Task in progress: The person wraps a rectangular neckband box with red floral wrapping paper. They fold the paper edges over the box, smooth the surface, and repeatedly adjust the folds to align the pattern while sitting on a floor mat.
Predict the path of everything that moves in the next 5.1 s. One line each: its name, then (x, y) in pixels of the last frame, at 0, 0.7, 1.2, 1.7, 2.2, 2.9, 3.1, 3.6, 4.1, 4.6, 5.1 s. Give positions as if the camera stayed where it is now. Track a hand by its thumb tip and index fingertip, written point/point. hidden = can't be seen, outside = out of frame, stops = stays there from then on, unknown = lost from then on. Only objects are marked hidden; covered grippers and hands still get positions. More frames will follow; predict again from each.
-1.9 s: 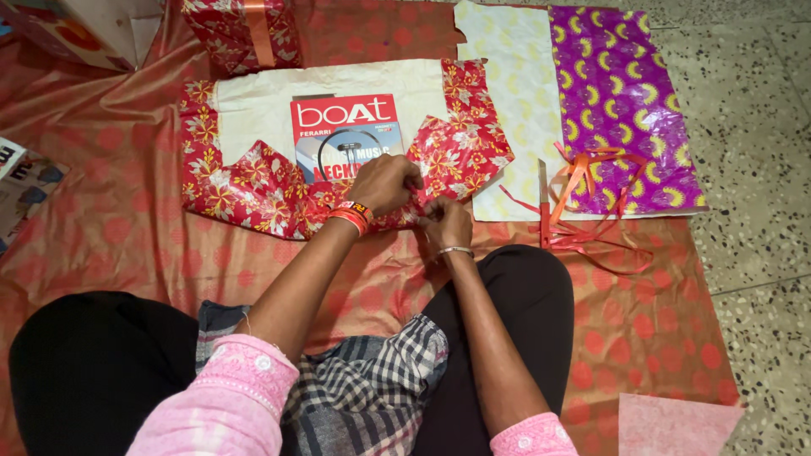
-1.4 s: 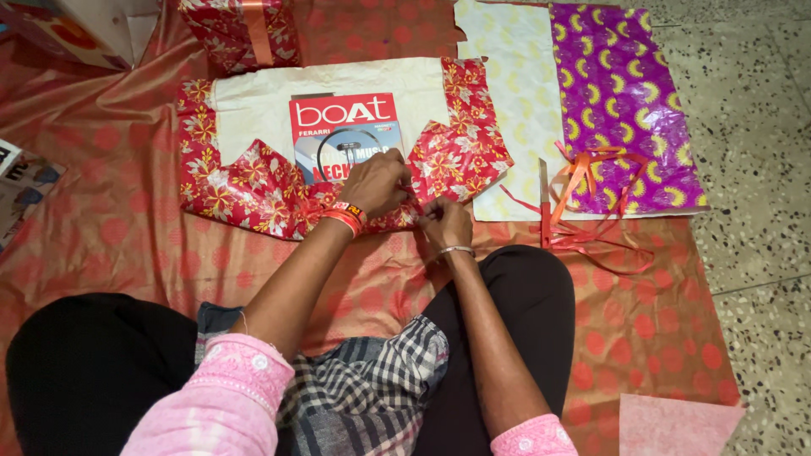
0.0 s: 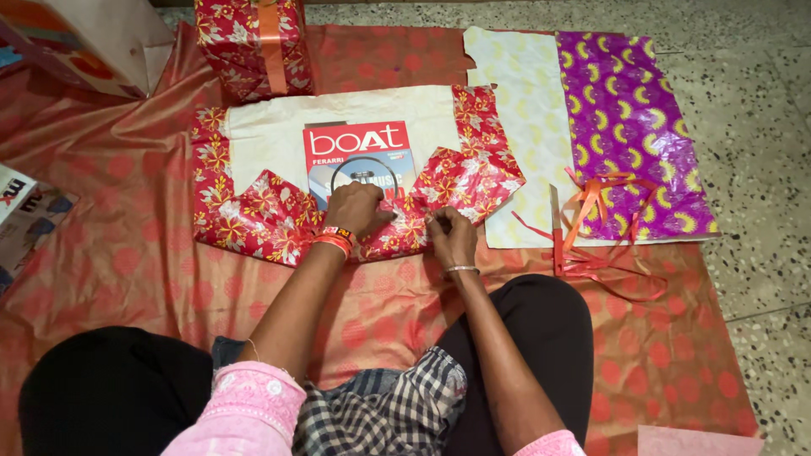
left hand: (394, 216)/(375, 207) (391, 213)/(380, 205) (358, 251)/(333, 208) (328, 227)/(315, 221) (326, 220)/(319, 209) (325, 227)/(311, 202) (339, 250)/(325, 221) (321, 283)/(300, 253) (396, 241)/(386, 195) (427, 229)/(412, 213) (437, 303)/(435, 292)
right hand: (430, 219)/(434, 219) (424, 210)/(434, 217) (430, 210)/(435, 209) (424, 211)/(427, 211) (424, 211)/(428, 207) (445, 215)/(445, 203) (454, 226)/(454, 215) (439, 250)/(441, 233) (438, 251)/(448, 230) (434, 246)/(446, 231) (463, 235)/(453, 232)

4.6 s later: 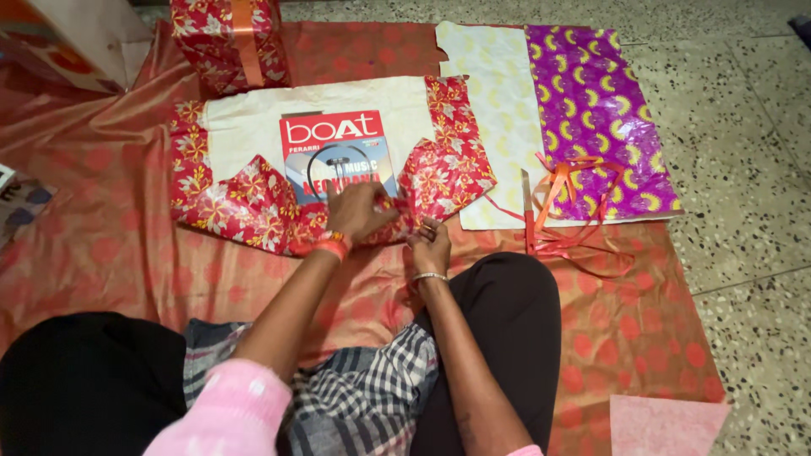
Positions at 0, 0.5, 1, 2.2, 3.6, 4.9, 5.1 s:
left hand: (400, 215)/(386, 201) (411, 286)/(410, 276) (382, 240)/(386, 228) (364, 245)/(370, 200) (374, 218)/(388, 192) (283, 226)/(275, 226) (285, 209)/(275, 206)
right hand: (413, 236)/(424, 220) (440, 224)/(431, 221) (448, 224)/(437, 221) (392, 213)/(405, 201) (408, 220)/(405, 201) (386, 240)/(385, 195) (370, 242)/(371, 201)

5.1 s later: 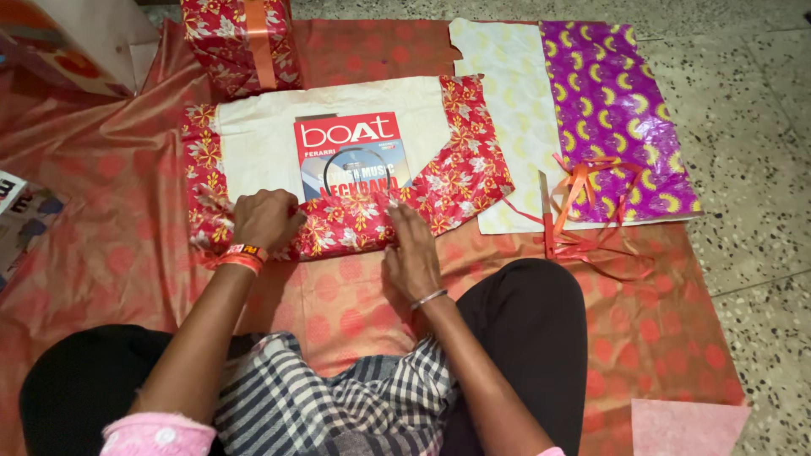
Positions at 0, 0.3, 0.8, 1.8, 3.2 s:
left hand: (305, 215)/(295, 212) (314, 205)/(317, 181) (389, 238)/(385, 206) (433, 265)/(407, 193) (409, 243)/(410, 198)
right hand: (391, 249)/(393, 207) (369, 262)/(381, 219) (398, 241)/(400, 213) (430, 195)/(431, 186) (421, 237)/(428, 212)

